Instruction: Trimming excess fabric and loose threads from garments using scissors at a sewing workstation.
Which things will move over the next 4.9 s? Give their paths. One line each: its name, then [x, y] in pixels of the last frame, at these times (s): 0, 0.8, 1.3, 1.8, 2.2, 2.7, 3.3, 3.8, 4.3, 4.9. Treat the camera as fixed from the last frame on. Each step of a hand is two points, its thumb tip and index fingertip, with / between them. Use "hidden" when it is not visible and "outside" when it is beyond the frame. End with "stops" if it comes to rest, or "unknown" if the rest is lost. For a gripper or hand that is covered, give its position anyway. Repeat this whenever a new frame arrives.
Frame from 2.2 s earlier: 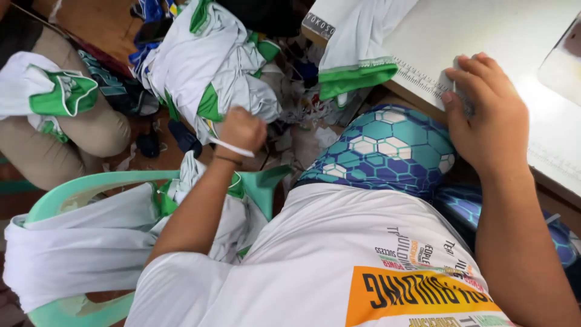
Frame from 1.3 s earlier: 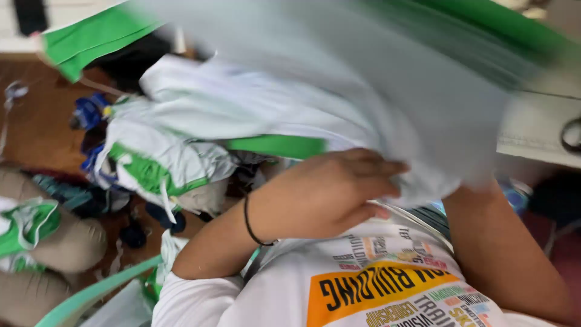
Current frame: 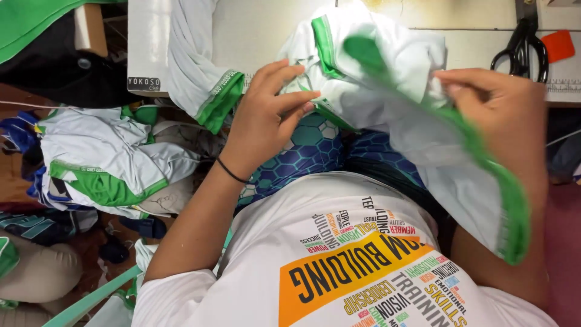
white jersey with green trim: [390, 95] [292, 130] [270, 121] [290, 134] [290, 129] [291, 131] [291, 129] [291, 128] [288, 126] [285, 128]
black tailor's scissors: [524, 38] [524, 38] [524, 38] [524, 38] [524, 38] [524, 38] [519, 14] [532, 73] [397, 142] [382, 133]
left hand: [309, 106]/[317, 98] [265, 63]/[265, 80] [239, 76]/[230, 77] [294, 112]/[288, 80] [288, 94]/[289, 91] [294, 103]/[261, 109] [284, 96]/[288, 81] [284, 91]/[245, 88] [280, 88]/[241, 86] [280, 89]/[271, 79]
right hand: [473, 84]/[451, 71] [337, 115]/[334, 89] [307, 118]/[306, 98] [327, 117]/[328, 110] [329, 112]/[332, 108] [333, 106]/[337, 108] [495, 60]/[489, 40] [516, 118]/[522, 117] [409, 183]/[417, 149] [396, 174]/[406, 137]

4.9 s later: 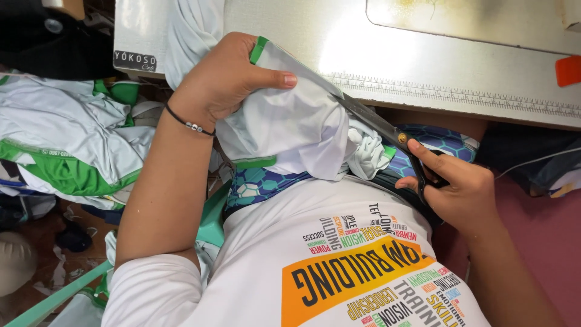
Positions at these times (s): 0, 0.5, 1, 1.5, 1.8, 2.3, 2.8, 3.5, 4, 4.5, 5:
white jersey with green trim: [298, 125] [291, 126] [289, 124] [288, 128] [286, 129] [285, 130] [285, 131] [285, 133] [287, 133] [288, 133] [291, 136]
black tailor's scissors: [402, 141] [395, 138] [382, 129] [377, 129] [372, 124] [370, 124] [361, 117] [347, 108] [346, 108] [345, 108] [356, 95]
left hand: [297, 82]/[287, 69] [298, 84]/[277, 74] [297, 85]/[270, 68] [299, 89]/[264, 77] [299, 90]/[254, 77] [299, 93]/[269, 82] [296, 94]/[283, 85] [295, 98]/[299, 85] [298, 103]/[299, 84] stops
right hand: [400, 179]/[416, 144] [417, 175]/[407, 144] [379, 174]/[395, 133] [375, 176]/[391, 132] [372, 171]/[387, 127] [371, 171]/[387, 127] [366, 159]/[376, 119] [353, 154]/[363, 111] [353, 158]/[361, 111] [352, 153]/[357, 109] [357, 147]/[375, 101]

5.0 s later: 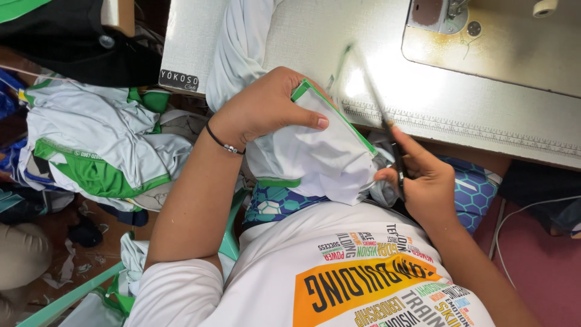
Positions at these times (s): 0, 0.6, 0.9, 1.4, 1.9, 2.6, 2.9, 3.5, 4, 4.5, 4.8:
white jersey with green trim: [318, 159] [371, 189] [352, 205] [332, 179] [355, 172] [350, 152] [351, 148] [348, 147] [355, 149] stops
black tailor's scissors: [386, 125] [465, 163] [405, 146] [355, 138] [407, 115] [409, 206] [403, 205] [408, 205] [402, 202] [403, 202] [399, 197]
thin white and green fabric strip: [338, 73] [438, 47] stops
left hand: [331, 125]/[331, 110] [372, 248]/[427, 300] [359, 168]/[381, 131] [361, 171]/[356, 140] [352, 160]/[367, 152] [310, 99]/[321, 89] [316, 100]/[324, 93] [322, 96]/[331, 90] [333, 106]/[341, 98] [344, 124]/[352, 104] [345, 128]/[354, 106]
right hand: [379, 172]/[400, 129] [472, 250]/[442, 181] [389, 200]/[412, 140] [362, 188]/[400, 137] [384, 176]/[425, 120] [448, 270]/[419, 206] [432, 266]/[414, 208] [443, 265]/[415, 206] [421, 263]/[411, 203] [427, 261]/[410, 202] [416, 257]/[410, 200]

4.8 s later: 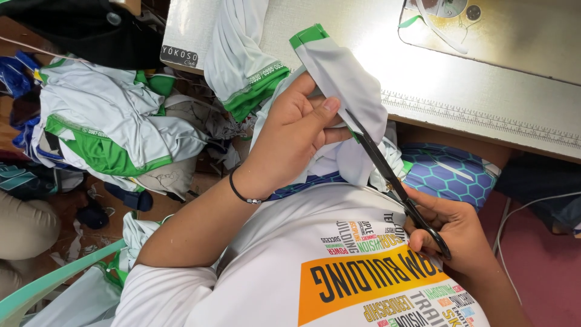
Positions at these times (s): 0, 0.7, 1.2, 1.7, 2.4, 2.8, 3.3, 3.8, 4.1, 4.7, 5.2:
white jersey with green trim: [347, 123] [341, 122] [337, 124] [342, 132] [337, 131] [330, 134] [335, 129] [339, 131] [337, 135] [341, 136] [333, 134]
black tailor's scissors: [393, 182] [393, 180] [390, 179] [385, 179] [389, 182] [385, 182] [380, 181] [379, 179] stops
left hand: [336, 102]/[346, 81] [351, 119]/[361, 98] [355, 132]/[367, 118] [312, 101]/[317, 96] [302, 97]/[308, 100] [291, 90]/[299, 99] [291, 94]/[295, 106] [302, 105]/[303, 119] [302, 108]/[303, 121] [310, 114]/[312, 123] [293, 96]/[296, 98]
right hand: [407, 240]/[404, 185] [406, 237]/[402, 184] [401, 232]/[398, 183] [397, 235]/[393, 183] [409, 237]/[398, 184] [414, 239]/[395, 185] [403, 239]/[393, 185] [399, 234]/[387, 181] [392, 236]/[387, 182] [390, 225]/[385, 177] [388, 228]/[385, 175]

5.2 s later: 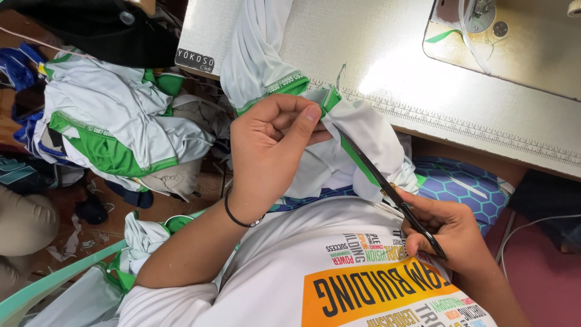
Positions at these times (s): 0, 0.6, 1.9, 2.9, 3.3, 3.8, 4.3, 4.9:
white jersey with green trim: [354, 153] [357, 157] [349, 148] [384, 158] [408, 190] [395, 177] [387, 160] [467, 180]
black tailor's scissors: [391, 193] [387, 192] [466, 154] [574, 88] stops
thin white fabric strip: hidden hidden [335, 120] [277, 86] [288, 104] stops
left hand: [315, 112]/[317, 113] [318, 121]/[320, 122] [302, 108]/[302, 110] [405, 140]/[396, 137] [446, 164]/[413, 142] [410, 140]/[409, 108] [419, 119]/[408, 104] [486, 189]/[477, 156]
right hand: [400, 245]/[397, 190] [402, 240]/[398, 191] [450, 207]/[475, 158] [400, 188]/[431, 121] [408, 180]/[455, 130] [414, 156]/[395, 135] [411, 164]/[414, 142] [474, 177]/[454, 163]

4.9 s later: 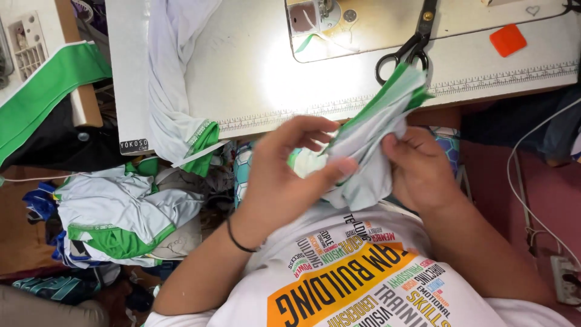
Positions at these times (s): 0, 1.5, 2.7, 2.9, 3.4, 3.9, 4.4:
white jersey with green trim: [363, 150] [348, 167] [294, 191] [297, 189] [295, 187] [291, 191] [292, 193]
left hand: [349, 155]/[333, 133] [338, 154]/[327, 183] [296, 163]/[274, 186] [289, 154]/[292, 149] [303, 149]/[284, 142] [306, 154]/[295, 140] [311, 152]/[301, 135]
right hand: [386, 142]/[369, 137] [356, 149]/[356, 145] [315, 156]/[315, 148] [321, 150]/[326, 151] [318, 152]/[326, 144] [327, 148]/[331, 147] [324, 152]/[322, 149]

